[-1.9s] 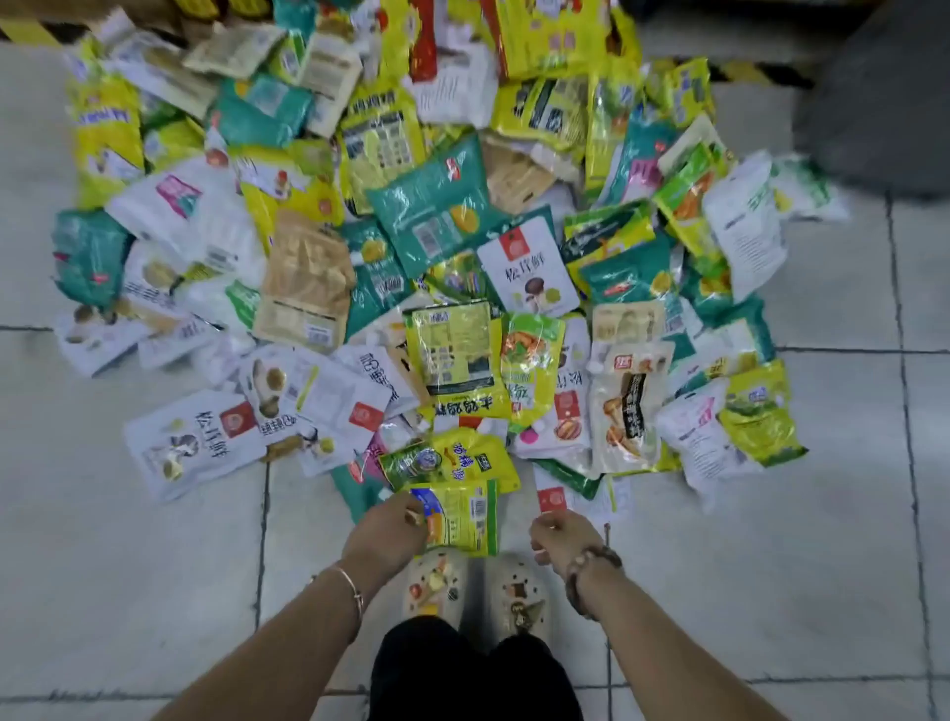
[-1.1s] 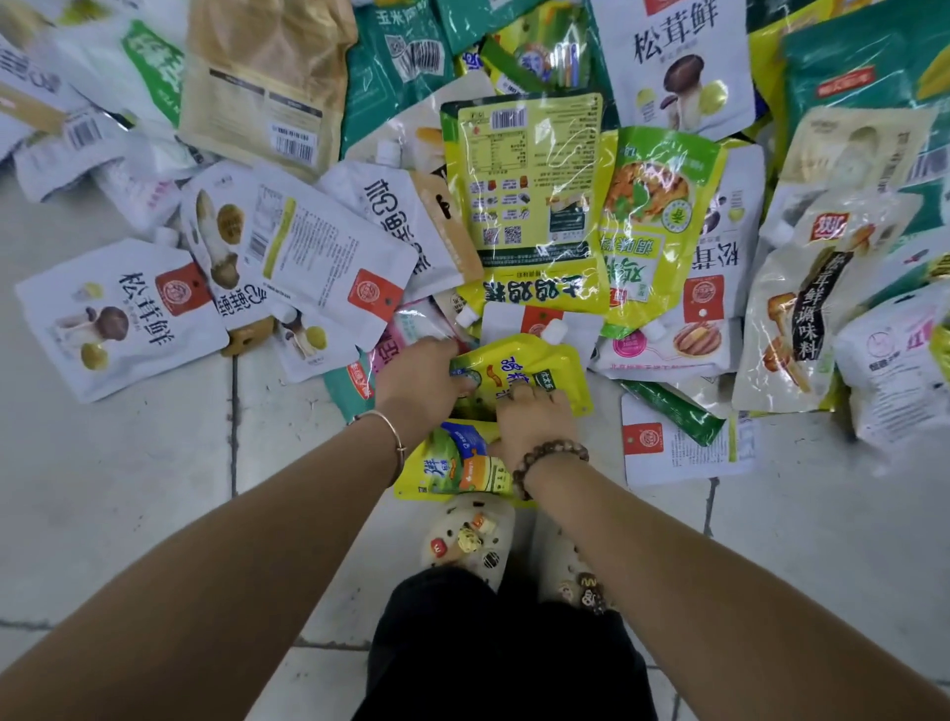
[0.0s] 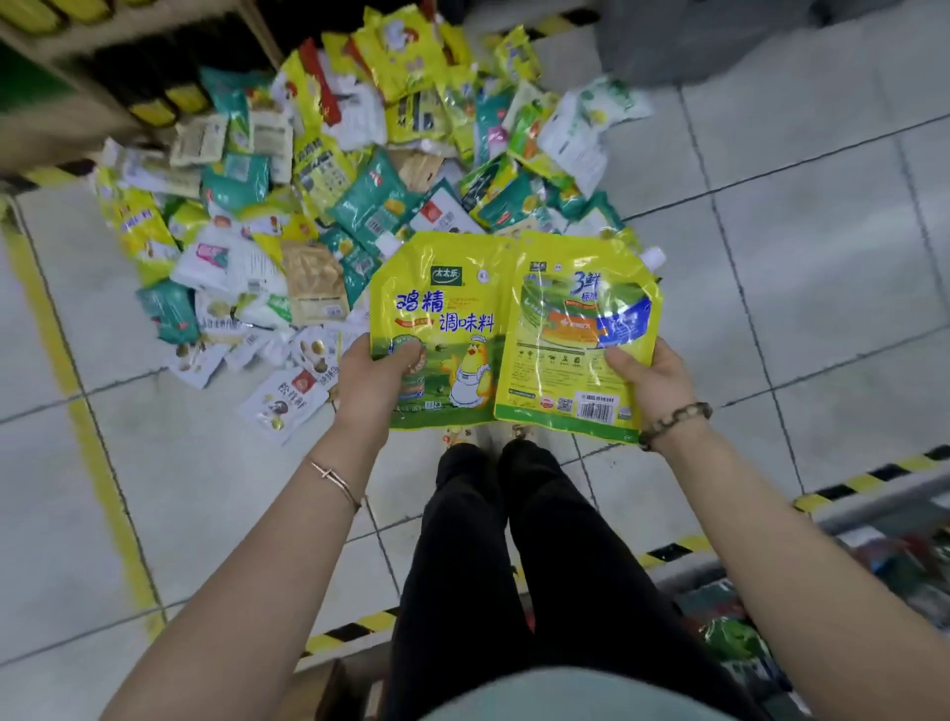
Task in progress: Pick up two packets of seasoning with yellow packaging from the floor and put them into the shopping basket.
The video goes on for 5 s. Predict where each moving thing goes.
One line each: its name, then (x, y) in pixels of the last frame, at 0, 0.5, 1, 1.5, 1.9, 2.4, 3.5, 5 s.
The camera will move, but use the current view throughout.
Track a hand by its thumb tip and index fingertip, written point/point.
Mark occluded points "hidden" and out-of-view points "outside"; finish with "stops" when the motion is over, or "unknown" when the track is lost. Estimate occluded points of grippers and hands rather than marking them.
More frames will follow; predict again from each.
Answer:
yellow spouted chicken essence pouch with hen picture: (438, 330) (793, 328) outside outside outside outside outside (630, 22)
yellow spouted seasoning pouch with blue label: (576, 337) outside outside outside outside outside outside (675, 9)
left hand: (418, 343)/(414, 343) (761, 316)/(738, 320) outside outside outside outside outside (647, 32)/(627, 10)
right hand: (610, 354)/(617, 339) outside outside outside outside outside outside (678, 33)/(666, 7)

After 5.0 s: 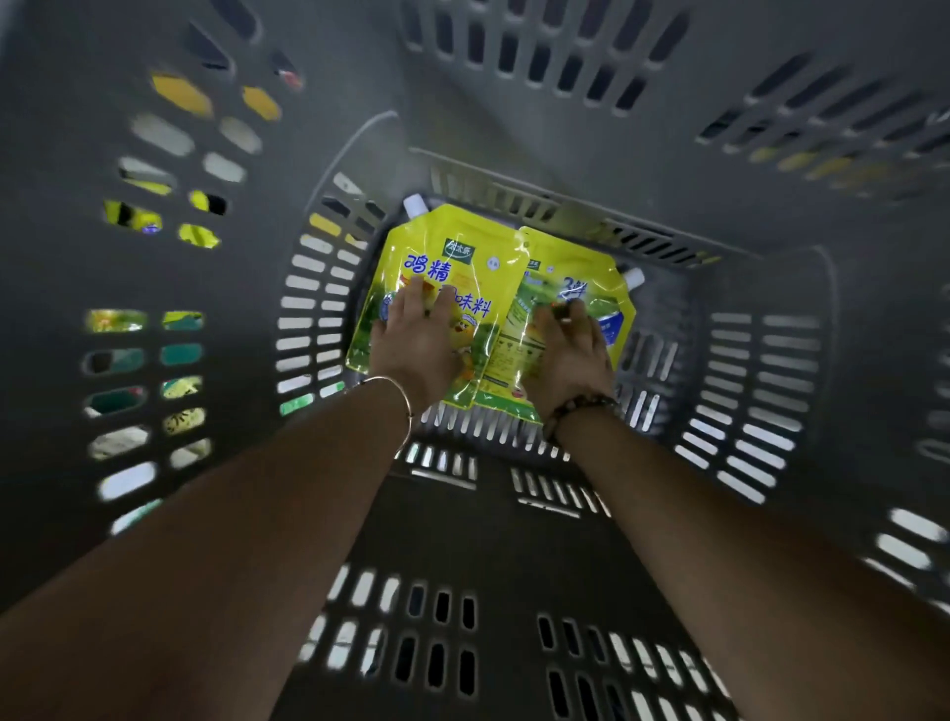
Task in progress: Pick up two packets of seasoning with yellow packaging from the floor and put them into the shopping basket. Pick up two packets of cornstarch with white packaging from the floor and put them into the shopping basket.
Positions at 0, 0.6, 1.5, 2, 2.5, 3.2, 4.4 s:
yellow spouted seasoning pouch with blue label: (555, 320) (588, 252) stops
white cornstarch packet with green lettering: (108, 559) (108, 559) (108, 559) (110, 558) (153, 537) (79, 583) outside
white cornstarch packet with green band and corn picture: (351, 412) (351, 412) (351, 412) (349, 422) (391, 397) (305, 445) (872, 544)
left hand: (459, 352)/(442, 275) (254, 559)/(169, 402) outside (136, 592)/(115, 578) (165, 544)/(162, 557) (84, 591)/(108, 603) (40, 597)/(54, 652)
right hand: (537, 378)/(540, 302) (463, 489)/(456, 319) outside/(33, 658) (283, 459)/(292, 415) (341, 427)/(333, 353) (237, 436)/(293, 410) outside

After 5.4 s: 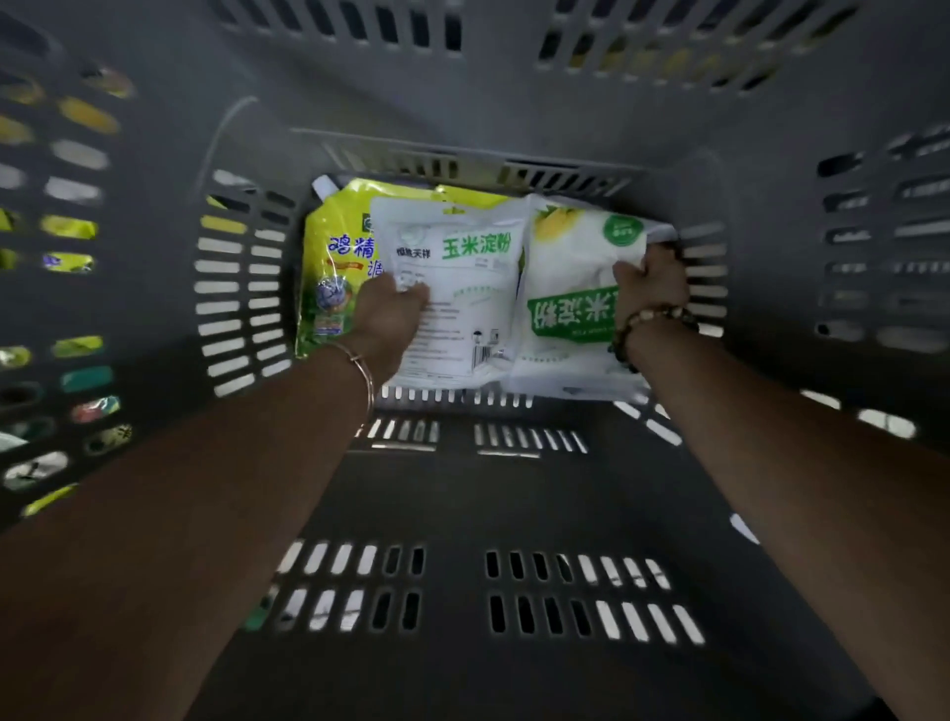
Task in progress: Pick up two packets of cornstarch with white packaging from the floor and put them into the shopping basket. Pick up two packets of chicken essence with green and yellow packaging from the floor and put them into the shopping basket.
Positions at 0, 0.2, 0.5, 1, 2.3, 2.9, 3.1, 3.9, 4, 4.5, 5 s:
white cornstarch packet with green lettering: (448, 291) (448, 292) (451, 285) (453, 278) (429, 220) stops
white cornstarch packet with green band and corn picture: (582, 300) (584, 299) (580, 294) (578, 293) (574, 272) stops
light green and yellow chicken essence pouch: (25, 568) (25, 568) (25, 568) (25, 568) (25, 568) (25, 568) (25, 568) (59, 610) (49, 633) outside outside
yellow chicken essence pouch with dark green band: (50, 516) (50, 516) (50, 516) (50, 516) (50, 516) (50, 516) (50, 516) (125, 528) (106, 546) outside outside
left hand: (423, 286)/(417, 286) (428, 300)/(406, 287) (482, 349)/(457, 251) (484, 341)/(462, 249) outside outside (19, 683)/(16, 657) (46, 591)/(52, 607) (42, 613)/(39, 634) outside outside
right hand: (623, 261)/(642, 244) (620, 278)/(652, 234) (551, 307)/(584, 209) (524, 344)/(577, 227) outside outside (42, 590)/(48, 542) (130, 518)/(143, 510) (126, 520)/(121, 525) outside outside

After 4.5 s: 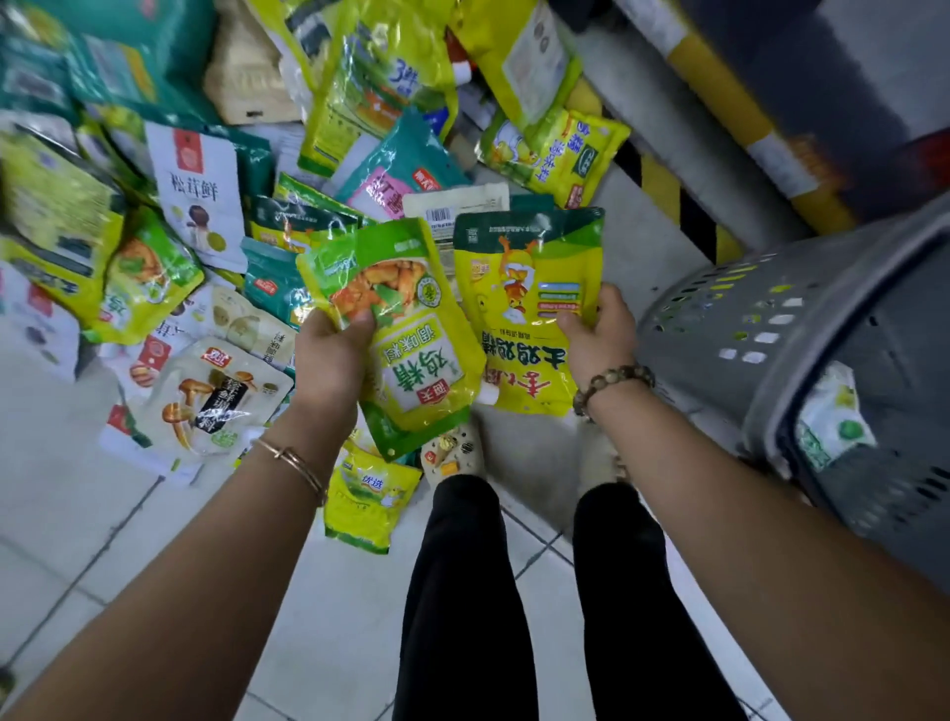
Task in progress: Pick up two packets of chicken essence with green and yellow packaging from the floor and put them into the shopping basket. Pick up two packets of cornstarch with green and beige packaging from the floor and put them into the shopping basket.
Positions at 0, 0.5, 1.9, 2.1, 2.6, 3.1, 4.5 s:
light green and yellow chicken essence pouch: (398, 334) (593, 329) (691, 337) (712, 334) (694, 332) (692, 333) hidden
yellow chicken essence pouch with dark green band: (528, 309) (809, 344) (766, 401) (766, 401) (771, 400) (765, 401) hidden
left hand: (366, 311)/(358, 322) (570, 267)/(591, 258) (712, 309)/(700, 304) (718, 325)/(733, 288) (685, 365)/(743, 312) (695, 354)/(740, 313) (463, 352)/(433, 323)
right hand: (562, 308)/(568, 294) (888, 340)/(880, 329) (793, 413)/(787, 418) (787, 423)/(810, 423) (708, 422)/(783, 361) (725, 419)/(784, 363) (537, 345)/(552, 318)

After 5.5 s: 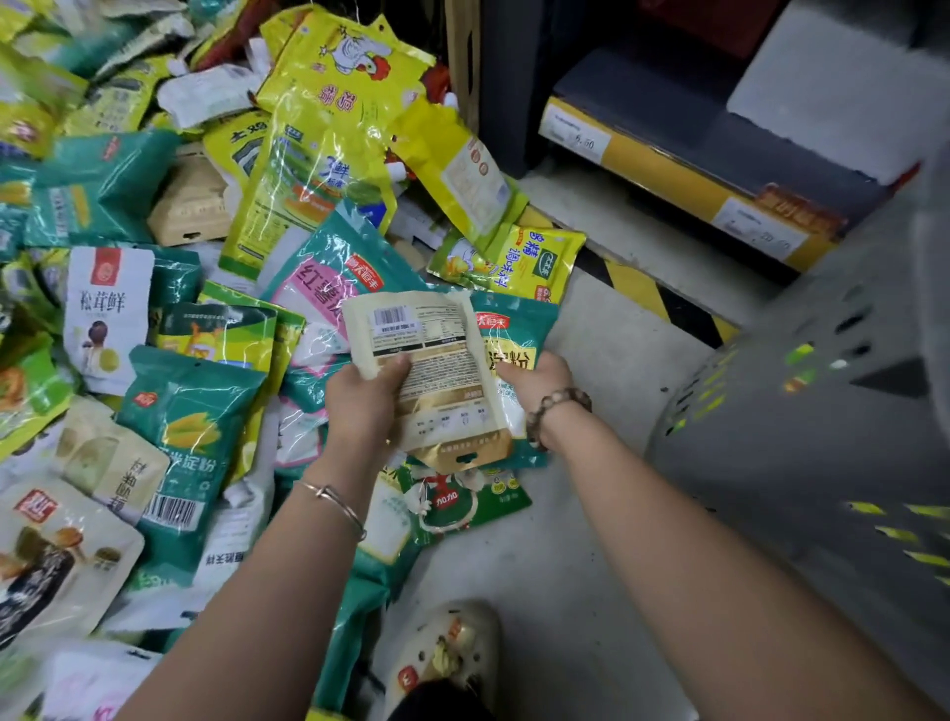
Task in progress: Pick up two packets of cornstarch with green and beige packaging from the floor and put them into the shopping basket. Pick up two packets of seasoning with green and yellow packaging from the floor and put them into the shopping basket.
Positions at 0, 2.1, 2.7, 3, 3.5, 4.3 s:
beige packet with barcode: (427, 375) outside outside (943, 552) outside outside
teal cornstarch packet: (508, 375) outside outside outside outside outside
left hand: (399, 356)/(396, 359) (934, 430)/(894, 412) (906, 576)/outside (868, 576)/outside (875, 546)/outside outside
right hand: (496, 362)/(508, 365) outside outside outside outside outside

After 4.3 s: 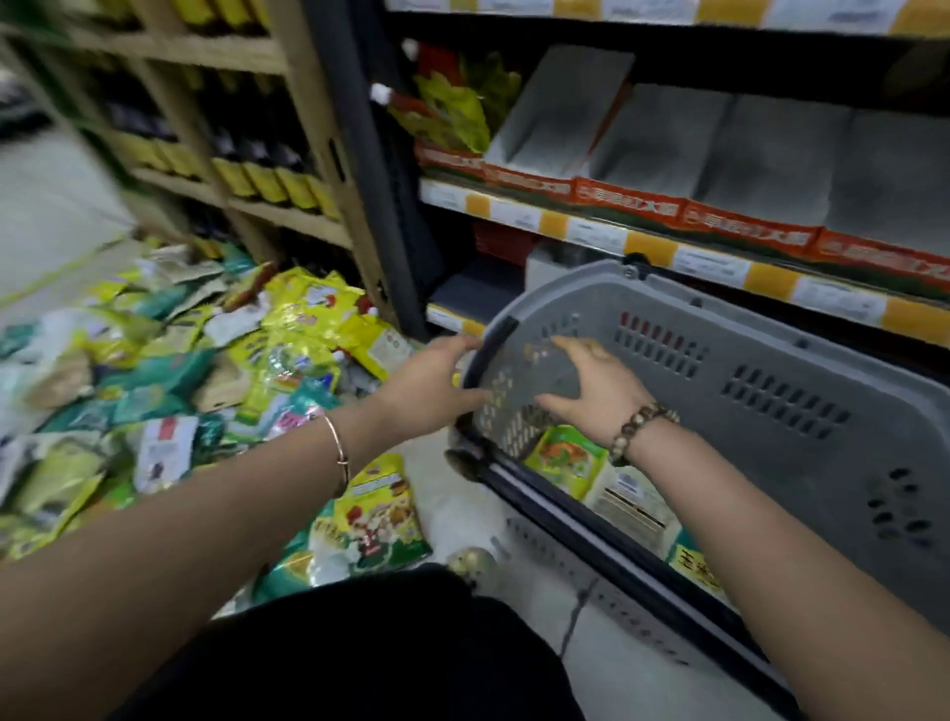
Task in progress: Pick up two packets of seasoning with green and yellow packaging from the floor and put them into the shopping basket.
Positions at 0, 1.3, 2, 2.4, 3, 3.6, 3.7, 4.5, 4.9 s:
teal edible cornstarch packet: (319, 553) (319, 551) (343, 543) (369, 554) (352, 550) (210, 522) (192, 508) (577, 350) (604, 400)
yellow and green spouted pouch with cartoon rooster: (378, 516) (389, 518) (435, 534) (451, 546) (435, 531) (331, 473) (323, 450) (816, 416) (736, 453)
left hand: (487, 390)/(481, 335) (312, 554)/(306, 534) (357, 549)/(321, 517) (374, 547)/(334, 545) (353, 539)/(347, 532) (206, 494)/(210, 500) (193, 474)/(198, 478) (545, 292)/(550, 289) (603, 372)/(591, 370)
right hand: (530, 395)/(549, 331) (378, 532)/(425, 527) (428, 556)/(438, 539) (441, 554)/(459, 547) (434, 525)/(447, 522) (348, 461)/(362, 456) (351, 431)/(367, 428) (867, 410)/(857, 432) (750, 448)/(764, 456)

